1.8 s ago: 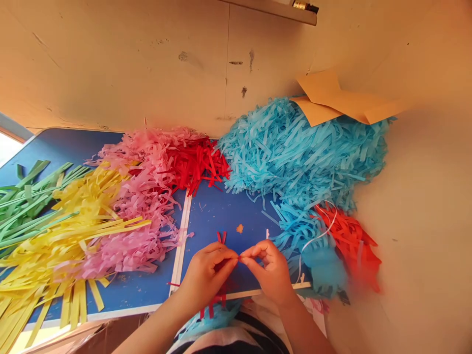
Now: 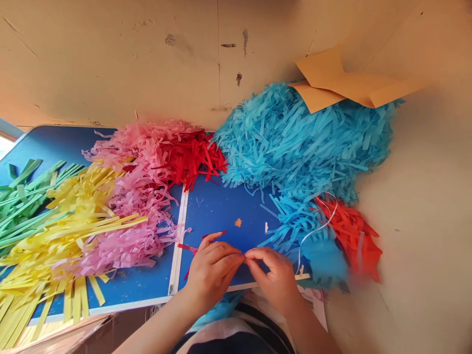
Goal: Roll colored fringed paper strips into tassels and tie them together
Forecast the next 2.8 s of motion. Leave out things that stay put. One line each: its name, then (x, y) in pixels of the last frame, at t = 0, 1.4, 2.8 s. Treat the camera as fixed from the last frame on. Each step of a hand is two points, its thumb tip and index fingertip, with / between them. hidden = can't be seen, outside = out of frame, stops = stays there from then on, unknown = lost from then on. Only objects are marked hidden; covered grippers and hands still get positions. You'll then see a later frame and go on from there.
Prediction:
red paper tassel: (218, 267) (234, 263) (235, 277)
white string: (319, 229) (319, 229) (330, 226)
left hand: (239, 258)/(247, 261) (241, 253)/(243, 257) (237, 251)/(231, 241)
right hand: (250, 257)/(243, 259) (248, 257)/(241, 257) (350, 204)/(341, 205)

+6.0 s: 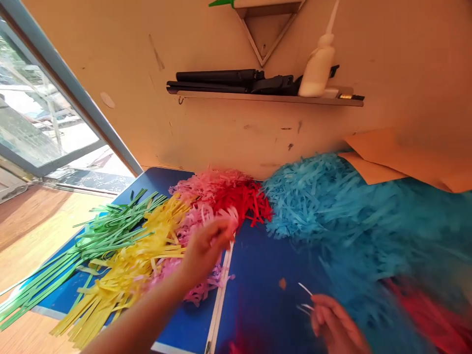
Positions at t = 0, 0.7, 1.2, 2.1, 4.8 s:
pink paper tassel: (228, 226) (267, 353) outside outside hidden
white string: (307, 293) (288, 306) (345, 353) (287, 321) hidden
left hand: (229, 228)/(230, 228) (278, 315)/(276, 321) (283, 321)/(276, 326) (271, 310)/(268, 312) (168, 243)/(166, 241)
right hand: (314, 301)/(307, 301) (283, 315)/(279, 324) (282, 315)/(280, 330) (294, 333)/(289, 328) unknown

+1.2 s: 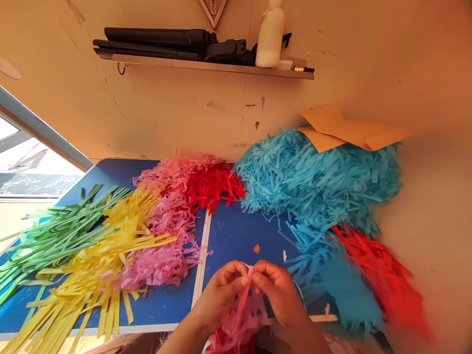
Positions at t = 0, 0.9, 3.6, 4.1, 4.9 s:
pink paper tassel: (241, 313) (230, 318) hidden hidden hidden
yellow fringed paper strip: hidden hidden (127, 236) (126, 235) (120, 242)
white string: (295, 285) (254, 276) hidden hidden hidden
left hand: (250, 276)/(246, 282) (241, 271)/(240, 274) (137, 238)/(135, 236) (138, 235)/(131, 236) (114, 238)/(112, 242)
right hand: (251, 272)/(250, 284) (261, 283)/(258, 281) unknown

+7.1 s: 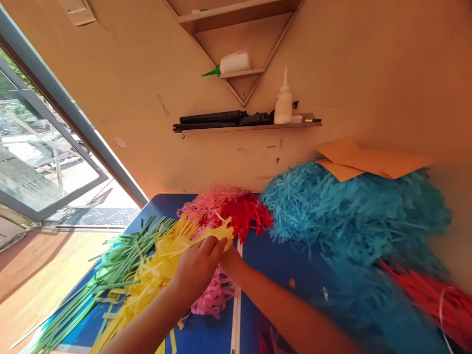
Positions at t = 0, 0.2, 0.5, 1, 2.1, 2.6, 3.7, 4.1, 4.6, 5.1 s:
yellow fringed paper strip: (218, 234) (247, 235) (262, 237) (261, 253) (273, 279) (275, 273) (277, 282) (279, 280) (275, 275) (273, 276)
left hand: (213, 248)/(223, 241) (231, 248)/(236, 242) (245, 233)/(246, 233) (257, 269)/(263, 264) (258, 283)/(268, 281) (281, 313)/(290, 299) (261, 273)/(259, 272) (270, 297)/(273, 286) (264, 276)/(266, 279) (262, 269)/(259, 280)

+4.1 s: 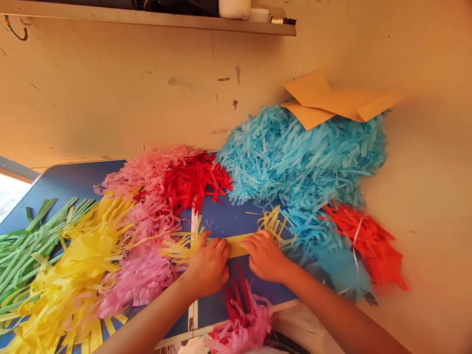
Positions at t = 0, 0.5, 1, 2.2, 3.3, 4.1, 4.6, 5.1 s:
left hand: (227, 264)/(231, 253) (220, 247)/(223, 248) (217, 241)/(216, 250) (224, 243)/(227, 244) (216, 241)/(227, 241) (219, 246)/(227, 245) (220, 244)/(218, 246) (224, 248)/(234, 247)
right hand: (250, 256)/(239, 250) (243, 250)/(243, 243) (245, 236)/(250, 242) (236, 242)/(239, 244) (240, 241)/(239, 243) (245, 237)/(244, 241) (248, 236)/(250, 240) (243, 236)/(240, 240)

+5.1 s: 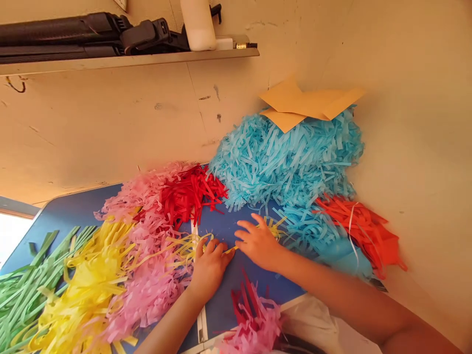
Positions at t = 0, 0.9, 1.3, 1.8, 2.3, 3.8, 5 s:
yellow fringed paper strip: (232, 250) (257, 297) (249, 292) (221, 286) (214, 304) (231, 305) (227, 294)
left hand: (226, 254)/(236, 251) (231, 271)/(235, 274) (231, 268)/(239, 259) (198, 251)/(205, 262) (220, 257)/(224, 262) (249, 276)/(247, 273) (251, 275)/(256, 273)
right hand: (242, 239)/(241, 243) (237, 279)/(239, 274) (235, 257)/(239, 257) (249, 217)/(243, 218) (264, 204)/(259, 204) (253, 276)/(253, 270) (260, 271)/(259, 274)

